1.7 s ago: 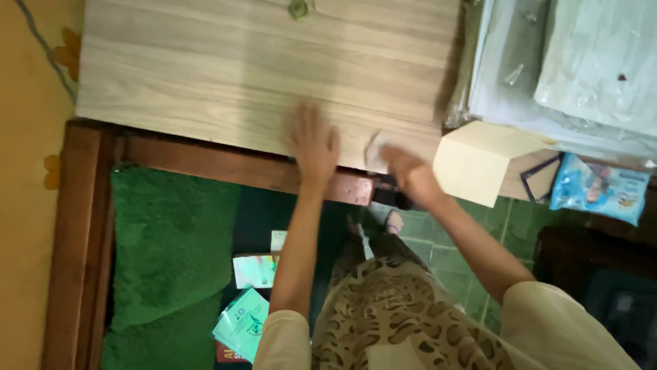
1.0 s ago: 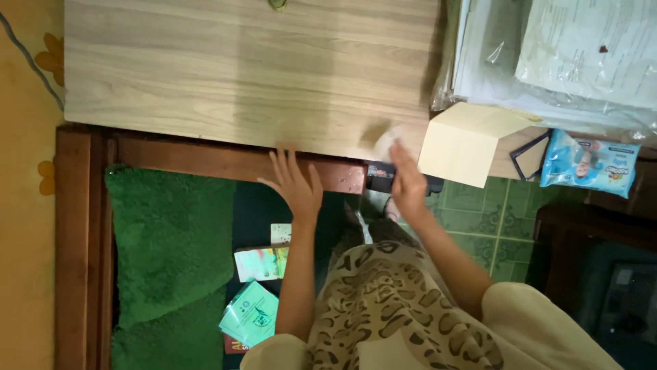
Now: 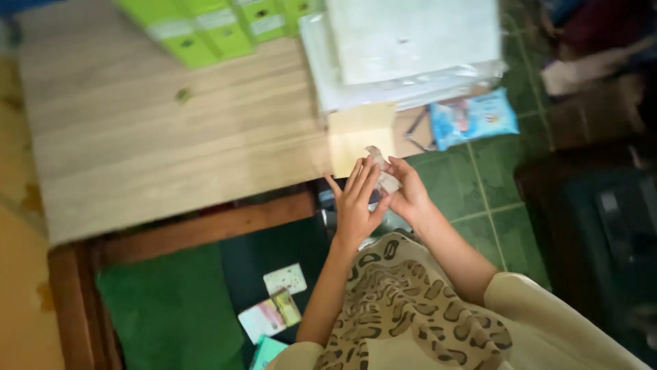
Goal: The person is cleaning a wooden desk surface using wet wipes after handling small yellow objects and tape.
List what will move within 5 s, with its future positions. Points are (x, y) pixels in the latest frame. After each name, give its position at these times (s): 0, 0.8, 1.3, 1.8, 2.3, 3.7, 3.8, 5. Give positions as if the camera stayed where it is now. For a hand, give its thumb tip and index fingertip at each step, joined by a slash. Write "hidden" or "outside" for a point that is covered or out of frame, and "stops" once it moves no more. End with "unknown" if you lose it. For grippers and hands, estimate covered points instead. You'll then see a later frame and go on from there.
dirty crumpled wet wipe: (382, 171) outside outside outside outside hidden hidden hidden
left hand: (390, 194)/(377, 165) (645, 138)/outside (627, 11)/outside outside outside outside outside outside
right hand: (393, 160)/(380, 160) (637, 137)/(635, 124) outside outside outside outside outside outside

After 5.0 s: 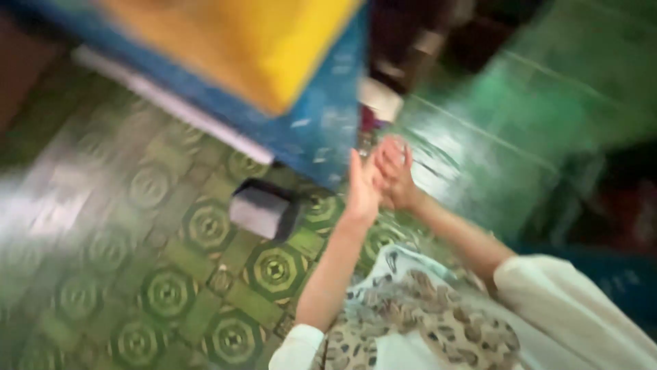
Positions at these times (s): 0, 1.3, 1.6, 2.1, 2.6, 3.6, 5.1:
left hand: (359, 156)/(383, 136) outside outside outside outside outside outside
right hand: (369, 187)/(367, 160) outside outside outside outside outside outside

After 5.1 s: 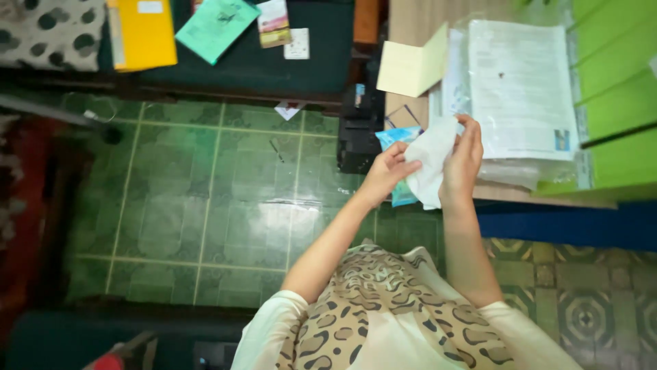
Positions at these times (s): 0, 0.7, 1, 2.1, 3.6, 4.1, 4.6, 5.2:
clean white wet wipe: (433, 160) (339, 145) (285, 151) (311, 18) (426, 56) (437, 56) (409, 63) (428, 31)
left hand: (403, 159)/(418, 154) (261, 147)/(254, 142) (243, 139)/(272, 123) outside outside outside outside outside
right hand: (471, 124)/(455, 117) (348, 130)/(342, 128) (276, 159)/(271, 151) (319, 18)/(314, 13) (448, 6)/(452, 6) (457, 3)/(461, 6) (432, 12)/(435, 17) outside

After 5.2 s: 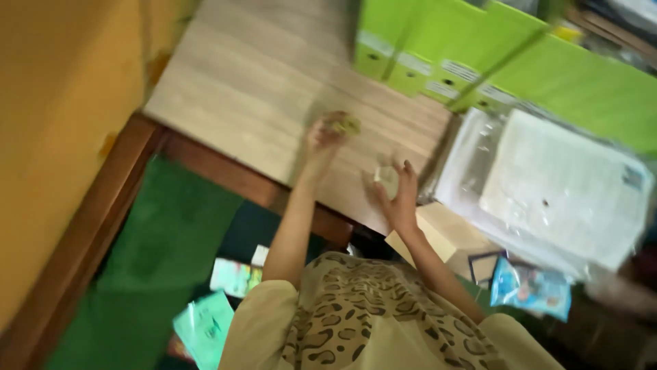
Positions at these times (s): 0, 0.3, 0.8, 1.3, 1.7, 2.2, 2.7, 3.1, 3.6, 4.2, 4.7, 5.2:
clean white wet wipe: (386, 181) (392, 168) (392, 168) (392, 168) (392, 168) (376, 167) (285, 294) outside outside outside outside outside
small yellow tape roll: (345, 125) (330, 185) (257, 304) (319, 253) (381, 198) (334, 215) (281, 334) outside outside outside outside outside
left hand: (347, 137)/(343, 117) (332, 195)/(324, 184) (262, 317)/(254, 316) (323, 265)/(322, 266) (378, 207)/(374, 205) (340, 222)/(325, 210) (292, 353)/(268, 364) outside outside outside outside outside
right hand: (373, 185)/(392, 163) (341, 187)/(336, 175) (268, 300)/(259, 291) (329, 252)/(321, 246) (392, 199)/(394, 187) (376, 170)/(380, 166) (282, 306)/(274, 301) outside outside outside outside outside

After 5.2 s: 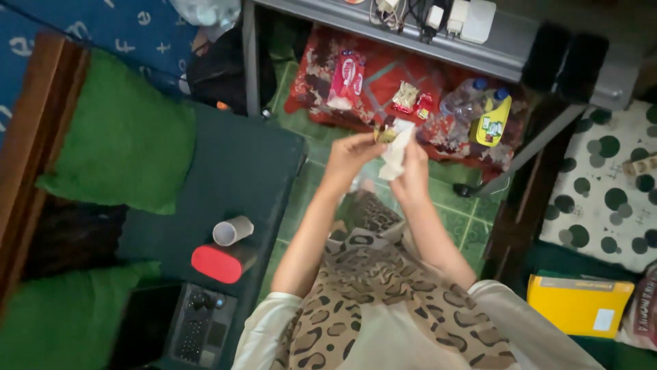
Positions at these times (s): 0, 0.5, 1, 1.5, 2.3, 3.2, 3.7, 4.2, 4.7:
clean white wet wipe: (396, 147) (380, 85) (353, 43) outside (331, 69) (424, 261) outside outside outside
small yellow tape roll: (385, 136) (359, 58) (348, 19) (341, 10) outside hidden hidden hidden hidden
left hand: (383, 148)/(384, 136) (359, 68)/(360, 56) (345, 21)/(349, 18) (335, 8)/(343, 7) outside (425, 243)/(426, 243) outside outside outside
right hand: (410, 132)/(396, 131) (392, 75)/(388, 73) (365, 45)/(365, 37) (385, 4)/(377, 11) (350, 66)/(342, 70) (421, 281)/(441, 283) outside outside outside

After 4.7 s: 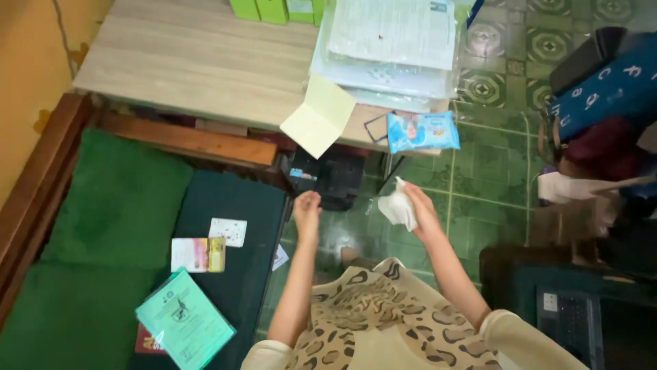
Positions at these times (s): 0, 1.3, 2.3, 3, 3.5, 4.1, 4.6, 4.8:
clean white wet wipe: (397, 207) (342, 146) (390, 135) (457, 190) (484, 176) (484, 189) (476, 192) (490, 197)
cream folded card: (318, 116) (287, 101) (273, 75) stops
printed document in clear plastic sleeve: (393, 31) (393, 31) (403, 103) (484, 150) (499, 161) (480, 148) (503, 154) (493, 149)
left hand: (318, 197)/(313, 192) (273, 107)/(265, 98) (340, 89)/(357, 95) (420, 108)/(443, 110) (504, 157)/(506, 136) (488, 129)/(489, 133) (514, 168)/(508, 114) (491, 165)/(501, 112)
right hand: (408, 191)/(401, 185) (360, 121)/(355, 132) (411, 119)/(411, 114) (484, 181)/(498, 174) (496, 187)/(496, 180) (504, 175)/(534, 168) (501, 171)/(504, 165) (506, 163)/(501, 157)

